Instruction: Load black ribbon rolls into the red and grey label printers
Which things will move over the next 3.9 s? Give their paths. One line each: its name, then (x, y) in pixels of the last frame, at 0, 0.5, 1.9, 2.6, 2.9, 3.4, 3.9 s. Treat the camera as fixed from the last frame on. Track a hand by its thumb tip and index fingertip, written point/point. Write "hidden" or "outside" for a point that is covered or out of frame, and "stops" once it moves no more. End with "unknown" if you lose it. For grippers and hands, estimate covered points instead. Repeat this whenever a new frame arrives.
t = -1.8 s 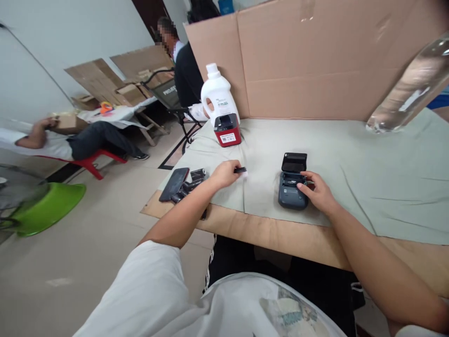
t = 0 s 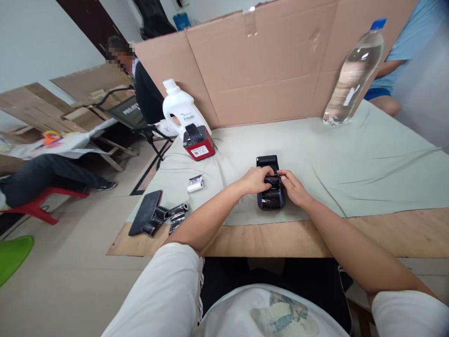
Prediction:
grey label printer: (271, 189) (270, 190) (266, 190) (267, 191) (263, 183) (291, 149) hidden
left hand: (268, 186)/(273, 178) (270, 183)/(271, 179) (263, 180)/(263, 172) (267, 186)/(267, 176) (260, 175)/(260, 173) (266, 180)/(262, 178) (268, 183)/(264, 183)
right hand: (281, 176)/(276, 173) (280, 177)/(276, 174) (274, 182)/(275, 172) (272, 185)/(275, 174) (274, 179)/(275, 171) (297, 156)/(299, 152) unknown

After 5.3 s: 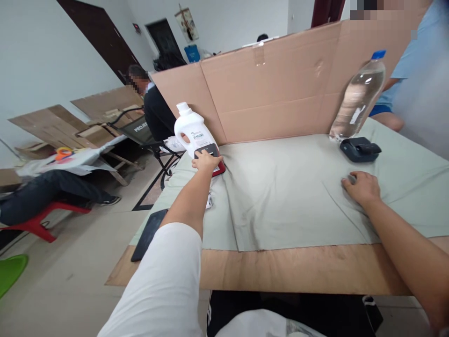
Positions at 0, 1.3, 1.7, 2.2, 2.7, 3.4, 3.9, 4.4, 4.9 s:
red label printer: (211, 159) (276, 197) (279, 197) stops
black ribbon roll: (186, 242) (186, 242) (186, 242) (186, 242) (186, 242) (186, 242) (186, 242) (186, 242) (228, 253)
black ribbon roll: hidden hidden hidden hidden (281, 197) (282, 194) (207, 210) (181, 217) (180, 229)
left hand: (224, 157)/(206, 152) (252, 182)/(260, 176) (262, 196)/(258, 175) (261, 202)/(260, 172) (261, 192)/(259, 177) (283, 194)/(283, 186) (210, 204)/(214, 193) (182, 222)/(187, 209) (227, 252)/(235, 242)
right hand: (343, 179)/(350, 174) (293, 208)/(296, 186) (297, 212)/(297, 187) (282, 219)/(282, 214) (308, 203)/(301, 190) (311, 194)/(304, 188) (307, 196)/(299, 191) stops

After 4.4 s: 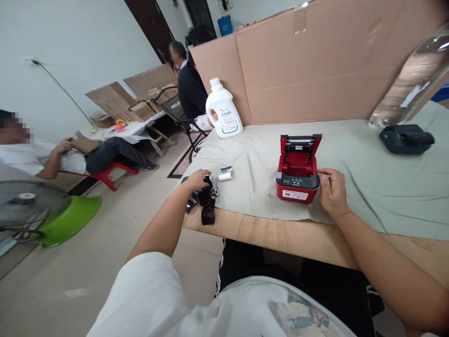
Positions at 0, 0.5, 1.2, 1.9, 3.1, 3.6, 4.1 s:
red label printer: (297, 176) (297, 175) (297, 174) (297, 173) (297, 174) (299, 171) (249, 133)
black ribbon roll: (208, 201) (243, 212) (301, 172) (297, 174) hidden hidden hidden
left hand: (207, 186)/(211, 177) (242, 213)/(250, 207) (301, 173)/(304, 166) (299, 141)/(301, 136) (283, 179)/(282, 165) unknown
right hand: (324, 176)/(317, 172) (324, 176)/(317, 172) (305, 191)/(308, 178) (302, 191)/(302, 185) (302, 191)/(312, 168) (321, 178)/(313, 169) (301, 188)/(299, 177)

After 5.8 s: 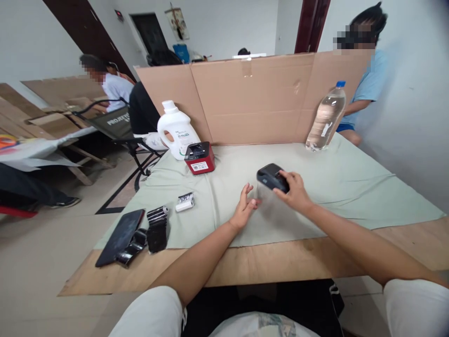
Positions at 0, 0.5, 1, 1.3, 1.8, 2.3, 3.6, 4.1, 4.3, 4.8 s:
grey label printer: (272, 178) (254, 207) stops
black ribbon roll: hidden hidden hidden hidden hidden (260, 212) (260, 205) (251, 210) (213, 225) (197, 227)
left hand: (255, 200)/(248, 185) (257, 206)/(246, 183) (248, 207)/(251, 185) (247, 208)/(250, 186) (248, 207)/(252, 190) (248, 208)/(251, 195) (258, 207)/(255, 201) (251, 205)/(251, 198) (219, 216)/(220, 210) (164, 219)/(172, 209)
right hand: (274, 190)/(280, 173) (259, 206)/(267, 184) (260, 208)/(267, 185) (264, 209)/(266, 186) (269, 199)/(265, 190) (269, 198)/(272, 198) (269, 197)/(267, 195) stops

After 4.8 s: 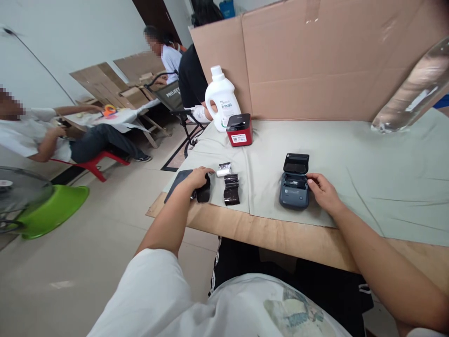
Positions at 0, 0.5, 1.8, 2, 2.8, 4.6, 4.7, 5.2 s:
grey label printer: (294, 186) (296, 185) (297, 187) (296, 190) (300, 195) hidden (403, 143) (402, 146)
black ribbon roll: (204, 185) (241, 182) (311, 200) (311, 200) (311, 200) hidden hidden hidden
left hand: (207, 180)/(213, 173) (232, 180)/(238, 170) (286, 160)/(285, 154) (281, 161)/(284, 161) (295, 184)/(295, 174) (287, 177)/(283, 178) (286, 178)/(284, 179) (270, 137)/(264, 133)
right hand: (307, 179)/(305, 176) (307, 179)/(304, 176) (310, 179)/(305, 176) (313, 177)/(308, 175) (303, 190)/(301, 176) unknown

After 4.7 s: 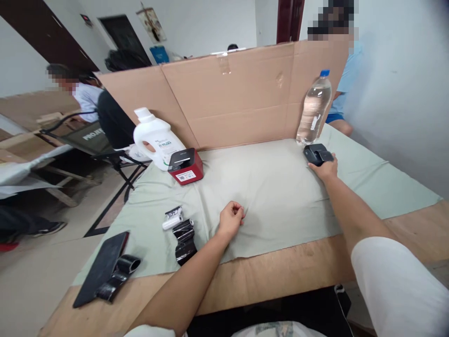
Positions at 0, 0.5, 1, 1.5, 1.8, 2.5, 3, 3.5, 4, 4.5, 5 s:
red label printer: (186, 167) (186, 167) (192, 166) (245, 189) (250, 195) (254, 200) stops
left hand: (243, 208)/(241, 210) (216, 171)/(211, 168) (204, 165)/(186, 160) (256, 199)/(239, 183) (263, 218)/(246, 198) (230, 199)/(235, 186) (235, 206)/(237, 186) (236, 207)/(235, 179) (236, 207)/(235, 179) (250, 193)/(256, 188) (253, 195)/(257, 186)
right hand: (309, 163)/(330, 154) (314, 181)/(329, 170) (315, 181)/(328, 172) (292, 188)/(295, 180) (265, 194)/(263, 182) (262, 215)/(271, 188) (256, 226)/(258, 198) (253, 225)/(248, 214) (252, 226)/(247, 214) (265, 218)/(260, 201) (274, 208)/(269, 195)

